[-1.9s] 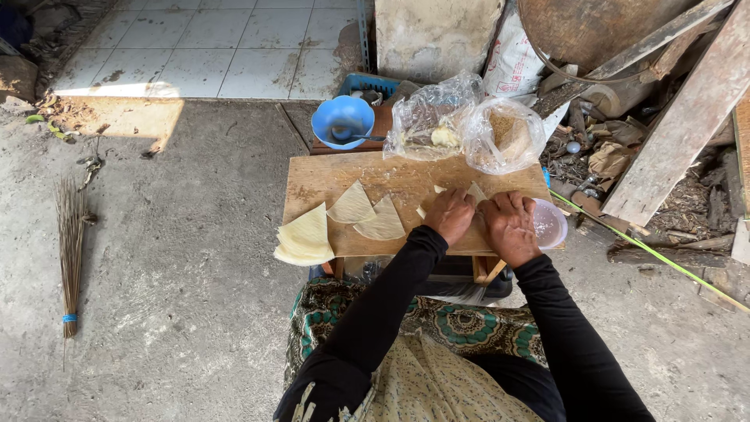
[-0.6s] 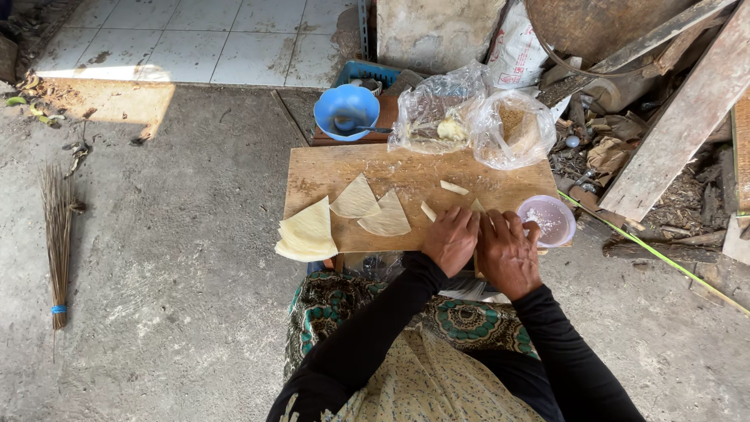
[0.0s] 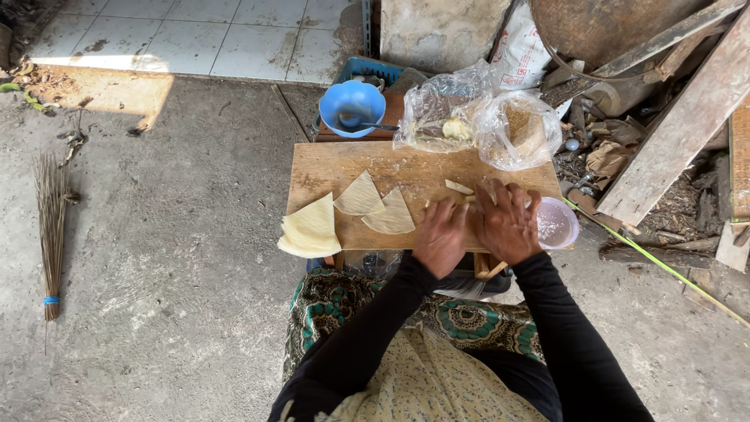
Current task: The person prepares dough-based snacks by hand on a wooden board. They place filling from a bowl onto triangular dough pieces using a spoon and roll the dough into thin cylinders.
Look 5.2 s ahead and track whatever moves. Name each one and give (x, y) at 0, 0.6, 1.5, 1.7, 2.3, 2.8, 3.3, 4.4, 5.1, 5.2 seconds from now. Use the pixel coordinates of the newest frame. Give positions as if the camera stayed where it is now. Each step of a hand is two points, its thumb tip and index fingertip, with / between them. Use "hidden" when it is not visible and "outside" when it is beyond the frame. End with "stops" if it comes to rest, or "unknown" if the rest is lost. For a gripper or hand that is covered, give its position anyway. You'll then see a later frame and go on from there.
small dough roll: (458, 186) (452, 190) (426, 285) hidden hidden hidden hidden hidden hidden hidden
small dough roll: (424, 209) (424, 209) (420, 291) (408, 294) (397, 286) (397, 286) hidden hidden hidden hidden
triangular dough wrapper: (391, 216) (391, 216) (391, 216) (391, 216) (391, 216) (391, 216) (391, 216) (391, 216) (425, 206) (447, 193)
left hand: (460, 223)/(460, 205) (370, 312)/(370, 307) (396, 337)/(390, 335) (395, 338)/(383, 339) (416, 342)/(411, 350) (426, 335)/(429, 339) (419, 327)/(425, 330) (426, 336)/(426, 310) (418, 328)/(419, 316) (417, 326)/(417, 315)
right hand: (475, 210)/(481, 187) (471, 195)/(464, 179) (424, 290)/(427, 273) (437, 280)/(437, 268) (435, 301)/(428, 297) (431, 270)/(431, 262) (438, 243)/(445, 243) (426, 215)/(428, 208) (450, 207)/(449, 203) (474, 194)/(472, 191)

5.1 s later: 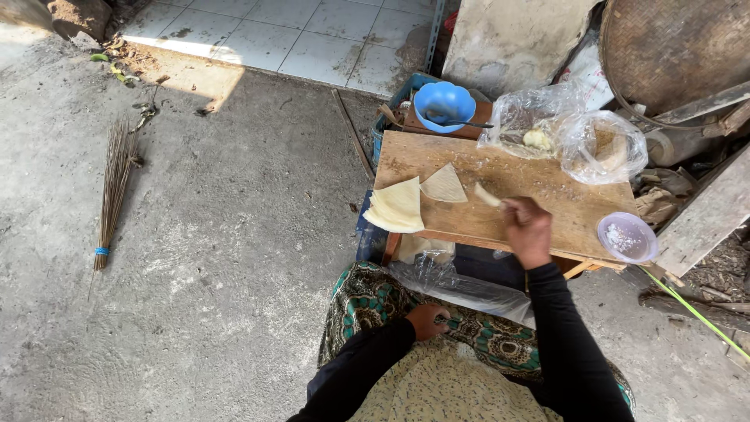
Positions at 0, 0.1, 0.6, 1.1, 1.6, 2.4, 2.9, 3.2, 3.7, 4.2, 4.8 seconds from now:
triangular dough wrapper: (487, 196) (511, 186) (490, 206) stops
white plastic spoon: hidden hidden hidden (599, 157) (584, 134) (595, 150) (528, 199) (517, 211) (517, 213) (515, 201) (450, 187)
right hand: (505, 203)/(504, 200) (530, 193)/(529, 190) (516, 225)/(511, 212) (594, 159)/(603, 159) (593, 152)/(596, 155) (622, 170)/(620, 166) (571, 218)/(563, 214) (561, 225)/(557, 217) (561, 225)/(557, 217) (559, 216)/(554, 210) (486, 210)/(483, 198)

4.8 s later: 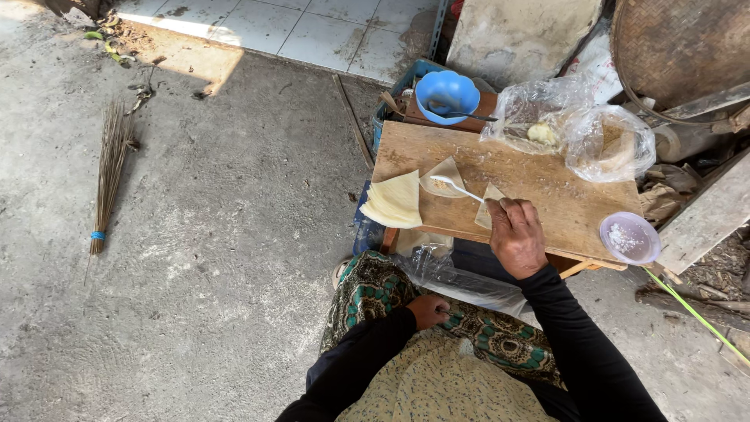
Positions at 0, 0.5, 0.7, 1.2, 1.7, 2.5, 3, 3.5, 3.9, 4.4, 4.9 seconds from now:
white plastic spoon: (461, 190) (628, 155) (619, 149) hidden hidden hidden hidden hidden hidden hidden hidden
left hand: (448, 317)/(446, 312) (448, 301)/(446, 294) (457, 270)/(455, 266) (472, 229)/(470, 227) (475, 222)/(465, 223) (484, 218)/(485, 204) (481, 222)/(488, 210) (476, 233)/(482, 223) (486, 223)/(481, 220) (480, 224)/(475, 222) (480, 223)/(477, 223)
right hand: (495, 215)/(493, 203) (660, 182)/(648, 177) (616, 172)/(619, 165) (526, 224)/(527, 218) (519, 225)/(521, 222) (511, 221)/(509, 217) (503, 234)/(503, 226) (506, 237)/(503, 225) (503, 225)/(504, 220) (501, 229)/(497, 221) (500, 222)/(502, 221)

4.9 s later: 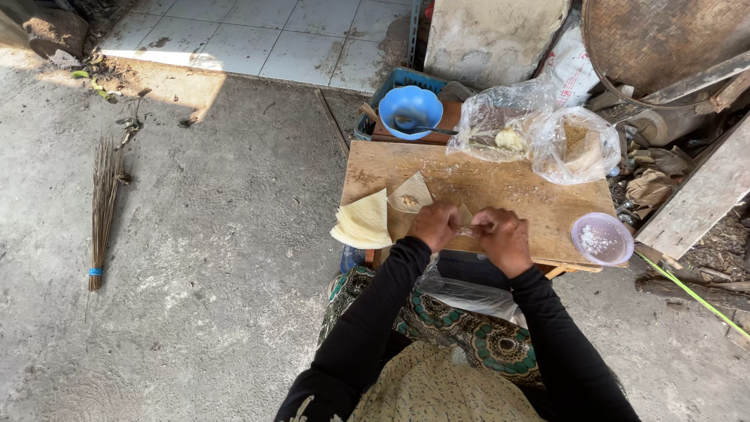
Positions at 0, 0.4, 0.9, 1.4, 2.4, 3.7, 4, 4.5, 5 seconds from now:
triangular dough wrapper: (465, 222) (463, 224) (462, 220) (459, 210) (519, 209) (528, 216) stops
left hand: (456, 228)/(454, 227) (451, 231)/(451, 229) (452, 238)/(454, 219) (450, 221)/(450, 203) (394, 197)/(388, 188) (405, 195)/(412, 183) (411, 202)/(416, 196) (420, 203)/(418, 198) (413, 200)/(413, 193)
right hand: (475, 225)/(477, 224) (480, 236)/(471, 229) (466, 236)/(470, 215) (461, 219)/(466, 194) (516, 210)/(534, 209) (423, 218)/(419, 208) (428, 214)/(422, 208) (430, 202)/(429, 199) (432, 207)/(426, 201)

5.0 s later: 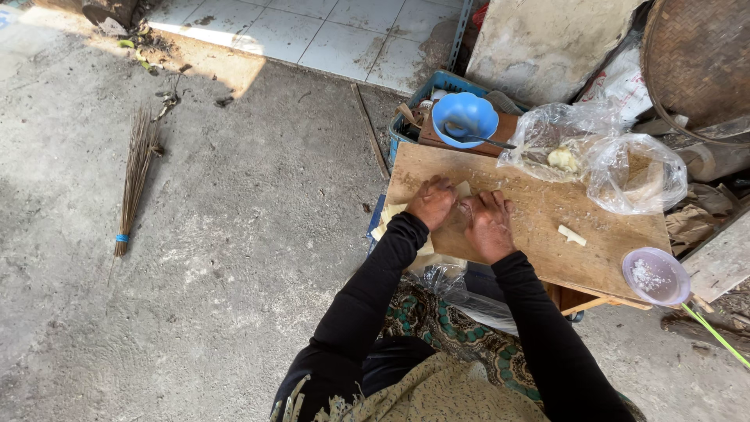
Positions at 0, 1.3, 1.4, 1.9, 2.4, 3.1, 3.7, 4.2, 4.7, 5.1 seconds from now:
triangular dough wrapper: (572, 236) (572, 236) (572, 236) (572, 236) (572, 236) (562, 218) (516, 301) (502, 316) (493, 316) (486, 311)
triangular dough wrapper: (462, 196) (472, 222) (472, 218) (473, 209) (488, 239) (496, 298) (496, 307) (496, 311) (491, 303) (485, 296)
pale triangular dough wrapper: hidden hidden hidden hidden hidden (420, 333) (425, 358) (420, 345) hidden hidden
left hand: (449, 204)/(449, 196) (456, 233)/(457, 223) (456, 232)/(456, 220) (459, 210)/(457, 207) (472, 234)/(467, 238) (478, 293)/(476, 293) (476, 301)/(477, 306) (476, 303)/(478, 308) (469, 296)/(479, 296) (465, 293)/(473, 290)
right hand: (471, 214)/(465, 207) (472, 236)/(475, 216) (472, 235)/(479, 209) (473, 220)/(476, 193) (482, 252)/(485, 237) (558, 224)/(563, 214) (518, 297)/(513, 278) (509, 310)/(493, 298) (497, 314)/(487, 299) (487, 318)/(488, 294)

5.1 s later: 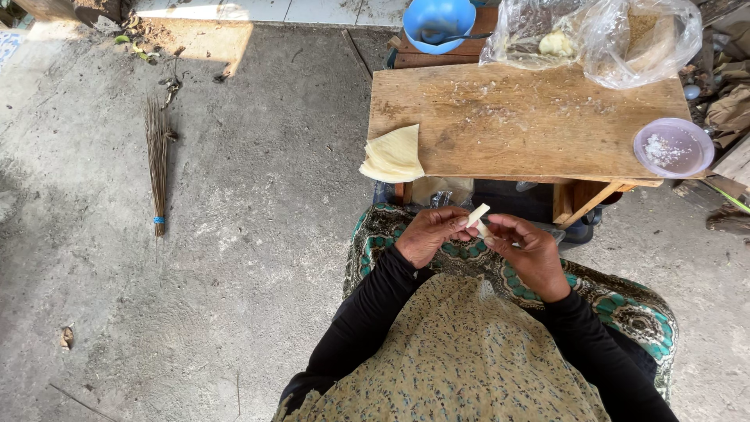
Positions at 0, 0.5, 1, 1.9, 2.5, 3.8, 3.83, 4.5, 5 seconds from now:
triangular dough wrapper: (484, 231) (486, 242) (509, 231) hidden hidden hidden hidden hidden hidden
triangular dough wrapper: (477, 215) (490, 226) (508, 232) hidden hidden hidden hidden hidden hidden
pale triangular dough wrapper: hidden hidden hidden (453, 250) (485, 228) (502, 209) (494, 208) (492, 234) (485, 227)
left hand: (463, 219)/(474, 216) (477, 239)/(482, 226) (459, 268)/(450, 258) (445, 212)/(460, 211) (472, 231)/(471, 230) (459, 210)/(465, 230) (456, 210)/(468, 231) (470, 228)/(483, 219) (479, 232)/(482, 229)
right hand: (491, 241)/(491, 218) (493, 233)/(484, 219) (510, 225)/(506, 225) (464, 253)/(453, 251) (473, 241)/(494, 208) (518, 209)/(514, 195) (512, 216)/(508, 202) (522, 228)/(510, 207) (487, 243)/(489, 216)

